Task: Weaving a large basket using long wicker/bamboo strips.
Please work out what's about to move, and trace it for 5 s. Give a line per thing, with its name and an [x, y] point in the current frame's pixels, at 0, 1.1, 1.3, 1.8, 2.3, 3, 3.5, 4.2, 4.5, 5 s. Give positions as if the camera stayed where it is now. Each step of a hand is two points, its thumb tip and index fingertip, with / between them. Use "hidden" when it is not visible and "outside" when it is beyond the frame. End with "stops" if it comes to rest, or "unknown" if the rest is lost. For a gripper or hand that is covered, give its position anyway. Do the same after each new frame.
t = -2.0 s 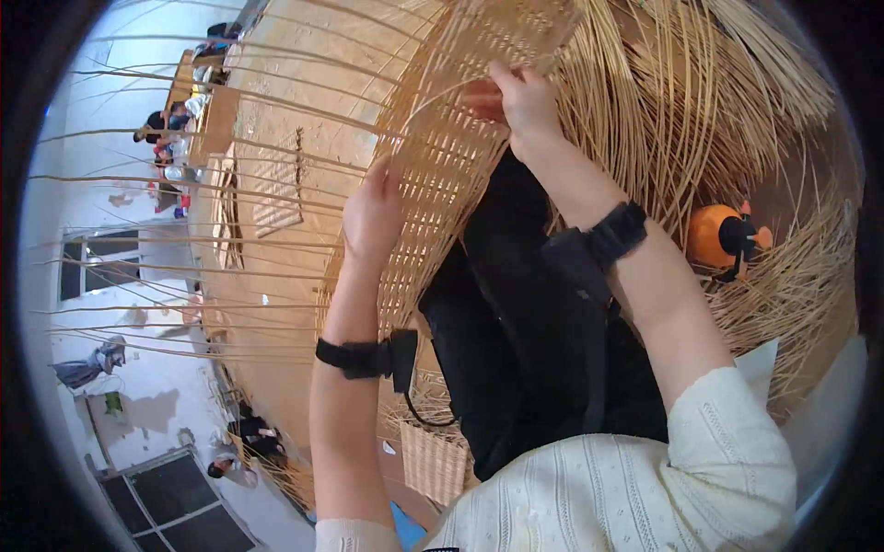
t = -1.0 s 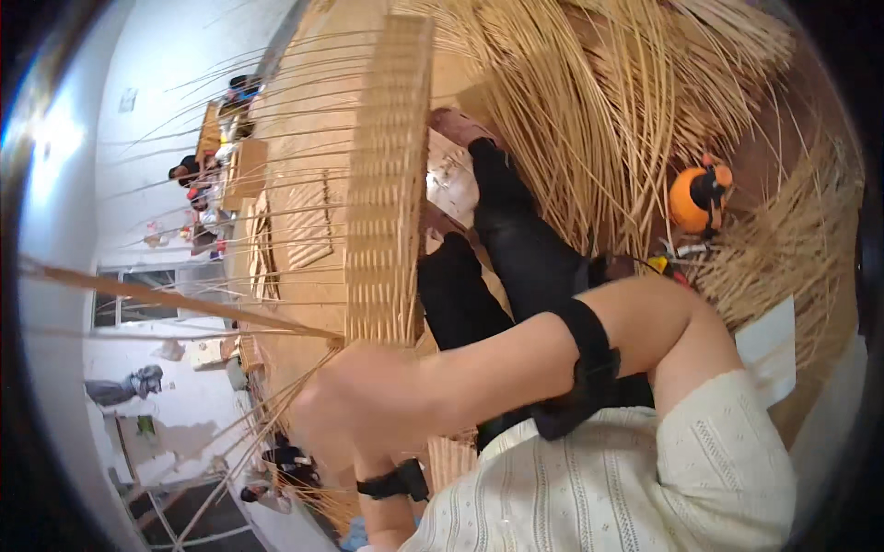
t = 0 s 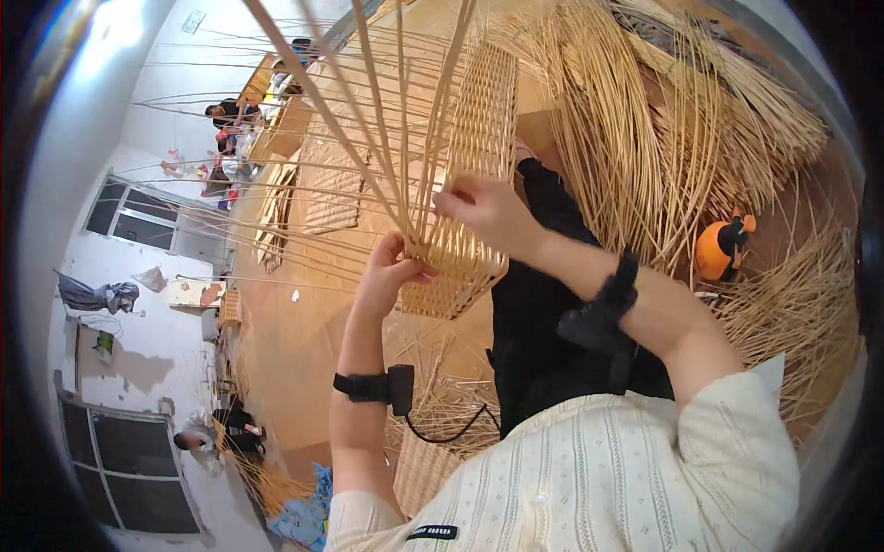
long woven wicker basket: [470, 172] [475, 175] [470, 176] [451, 180] [466, 183] [476, 153] [489, 135] [484, 134] [468, 146] [468, 147]
left hand: [420, 260]/[421, 240] [432, 258]/[426, 275] [430, 263]/[426, 280] [350, 319]/[359, 322] [408, 261]/[416, 266] [395, 240]/[398, 254] [407, 205]/[413, 213] [425, 148]/[426, 157] [435, 236]/[440, 240] [426, 307]/[419, 302]
right hand: [437, 198]/[442, 199] [421, 202]/[411, 180] [374, 232]/[341, 233] [419, 183]/[425, 166] [414, 219]/[414, 209] [410, 162]/[402, 147] [377, 137]/[366, 118] [392, 108]/[387, 99] [495, 113]/[502, 119] [385, 301]/[375, 275]

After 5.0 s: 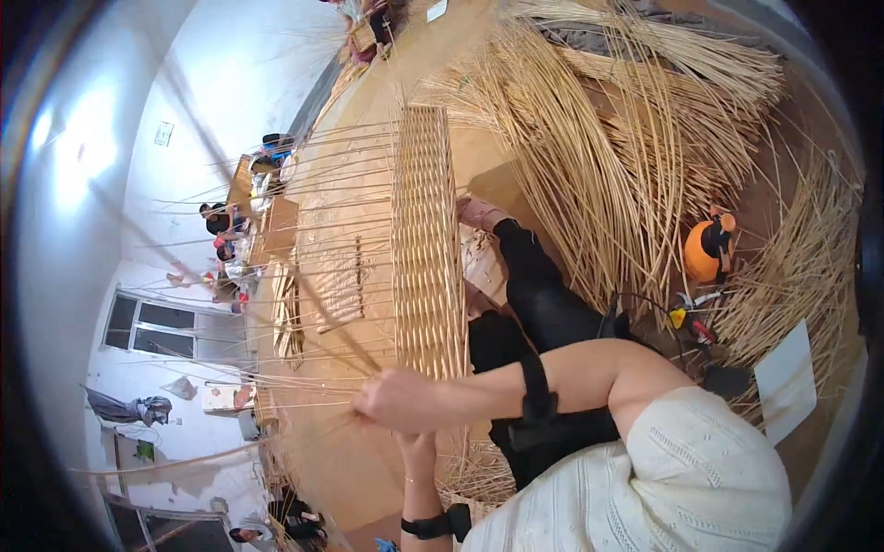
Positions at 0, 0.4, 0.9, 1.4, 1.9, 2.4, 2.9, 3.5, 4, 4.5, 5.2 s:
long woven wicker basket: [428, 241] [425, 291] [434, 265] [413, 255] [411, 265] [430, 278] [422, 266] [423, 237] [425, 219] [401, 248] [388, 302]
left hand: [420, 409]/[415, 404] [403, 382]/[397, 360] [417, 375]/[409, 372] [396, 386]/[393, 389] [394, 404]/[389, 393] [391, 386]/[392, 387] [403, 381]/[399, 373] [392, 332]/[391, 327] [389, 274]/[390, 275] [438, 334]/[430, 322] [386, 438]/[384, 432]
right hand: [373, 422]/[360, 403] [392, 383]/[386, 367] [406, 315]/[420, 303] [343, 370]/[316, 361] [380, 299]/[379, 283] [399, 347]/[401, 331] [337, 347]/[308, 339] [331, 303]/[311, 294] [347, 258]/[336, 255] [387, 267]/[390, 265] [381, 351]/[380, 356]

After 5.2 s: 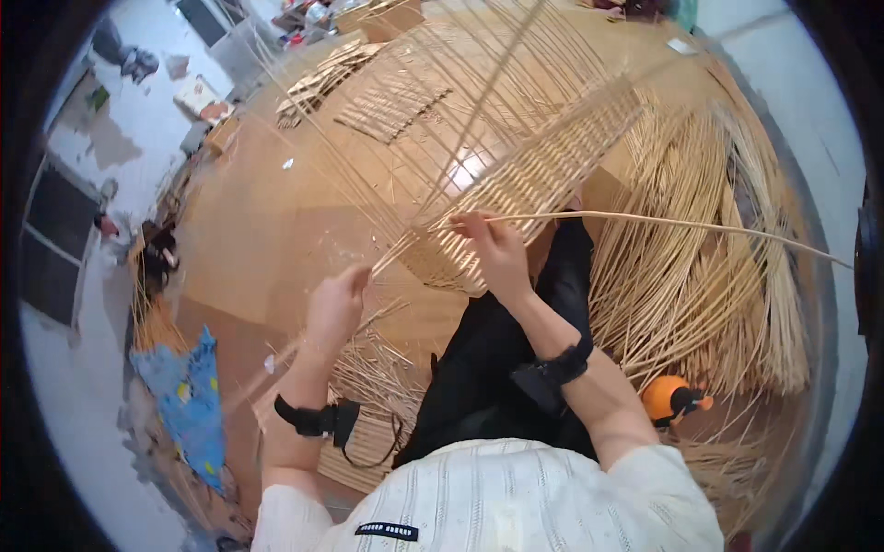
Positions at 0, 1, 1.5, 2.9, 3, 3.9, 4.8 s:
long woven wicker basket: [518, 186] [494, 183] [470, 193] [498, 200] [505, 196] [544, 182] [561, 194]
left hand: [364, 286]/[365, 278] [435, 263]/[421, 249] [411, 268]/[412, 274] [423, 256]/[425, 236] [423, 262]/[425, 246] [452, 265]/[448, 266] [495, 223]/[483, 225]
right hand: [475, 216]/[457, 216] [414, 246]/[426, 234] [433, 263]/[445, 242] [527, 238]/[518, 239] [529, 208]/[523, 211] [440, 165]/[429, 124] [560, 165]/[561, 136]

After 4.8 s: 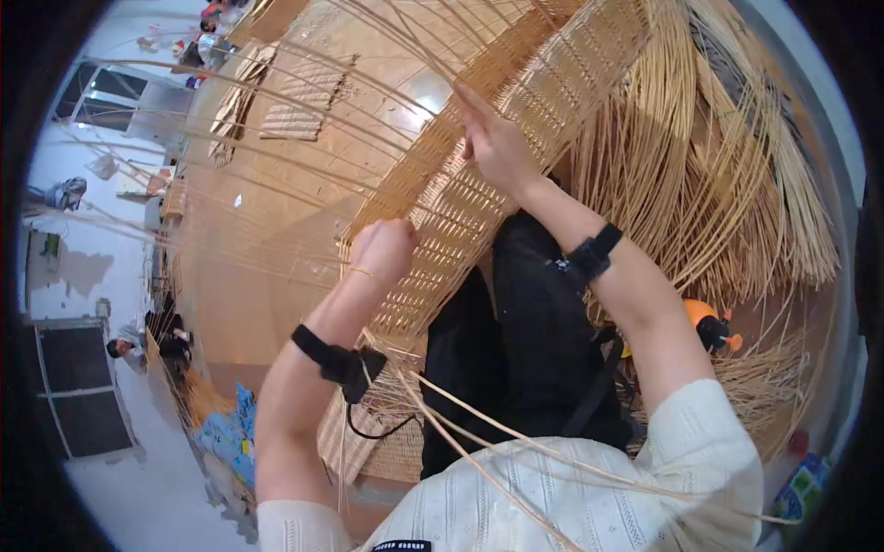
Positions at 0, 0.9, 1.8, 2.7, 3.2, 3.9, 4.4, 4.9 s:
long woven wicker basket: [486, 159] [468, 180] [448, 186] [375, 255] [413, 216] [441, 204] [441, 192] [462, 179]
left hand: [418, 226]/[408, 230] [396, 191]/[391, 172] [357, 332]/[368, 338] [395, 442]/[396, 427] [437, 308]/[432, 262] [407, 316]/[393, 300] [379, 322]/[374, 308] [397, 278]/[397, 260]
right hand: [468, 124]/[455, 86] [512, 105]/[522, 111] [374, 400]/[351, 372] [336, 372]/[351, 379] [478, 343]/[474, 328] [427, 269]/[433, 251] [329, 224]/[305, 167] [441, 202]/[452, 166]

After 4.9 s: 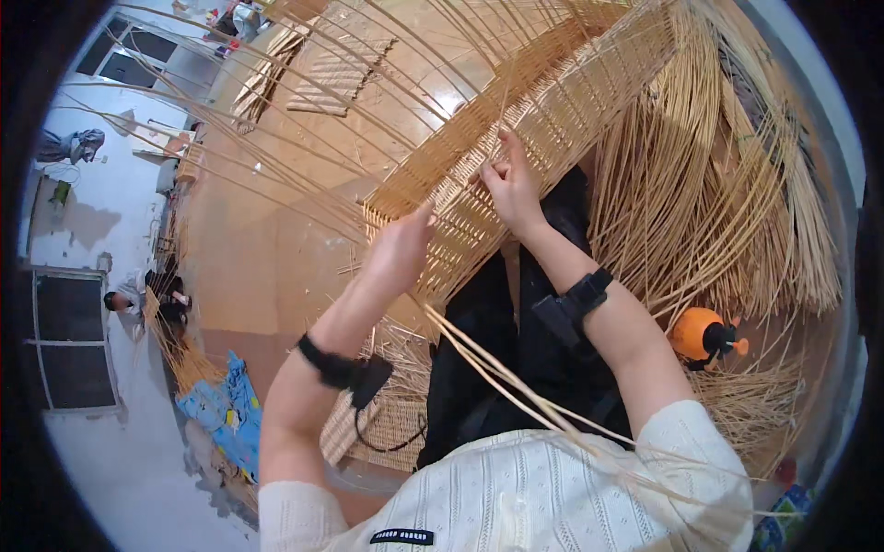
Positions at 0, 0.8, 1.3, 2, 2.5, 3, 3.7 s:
long woven wicker basket: [504, 145] [521, 150] [516, 144] [507, 151] [489, 157] [471, 158] [496, 145]
left hand: [429, 233]/[430, 217] [451, 204]/[446, 201] [479, 158]/[480, 160] [411, 261]/[401, 246] [477, 231]/[468, 210] [454, 275]/[450, 259] [453, 186]/[448, 185]
right hand: [482, 164]/[495, 133] [530, 131]/[543, 116] [481, 78]/[483, 55] [453, 271]/[452, 248] [568, 253]/[550, 241] [458, 260]/[469, 249] [450, 240]/[467, 235]

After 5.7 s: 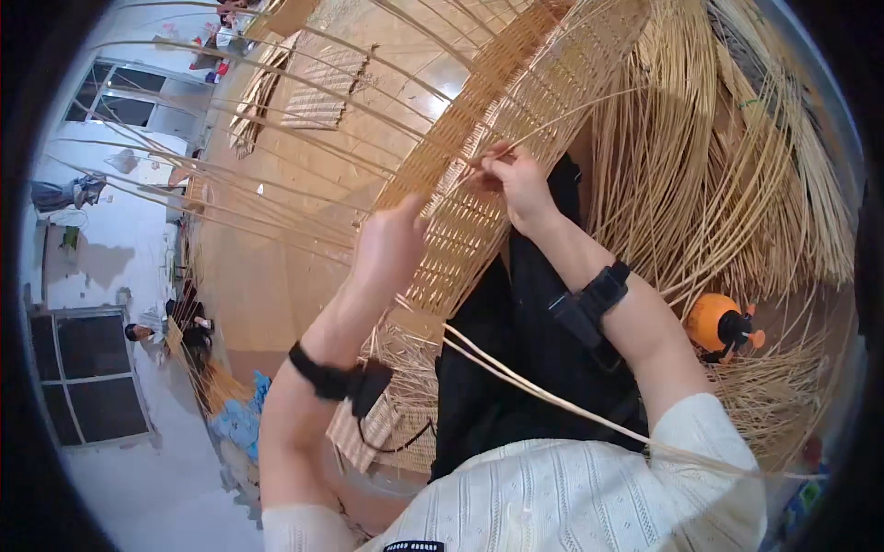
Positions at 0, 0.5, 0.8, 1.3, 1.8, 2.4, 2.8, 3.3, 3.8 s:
long woven wicker basket: [497, 145] [489, 149] [485, 161] [473, 171] [464, 176] [458, 171] [470, 156] [474, 158] [484, 164]
left hand: [423, 225]/[425, 199] [442, 191]/[435, 194] [393, 226]/[394, 229] [375, 301]/[391, 304] [388, 314]/[376, 299] [412, 295]/[401, 286] [412, 281]/[400, 266] [437, 224]/[436, 211] [445, 209]/[443, 199]
right hand: [485, 159]/[489, 153] [401, 111]/[386, 77] [538, 123]/[543, 134] [409, 356]/[392, 344] [424, 351]/[417, 333] [473, 220]/[473, 214] [328, 196]/[286, 184] [473, 159]/[469, 124] [506, 120]/[508, 118]

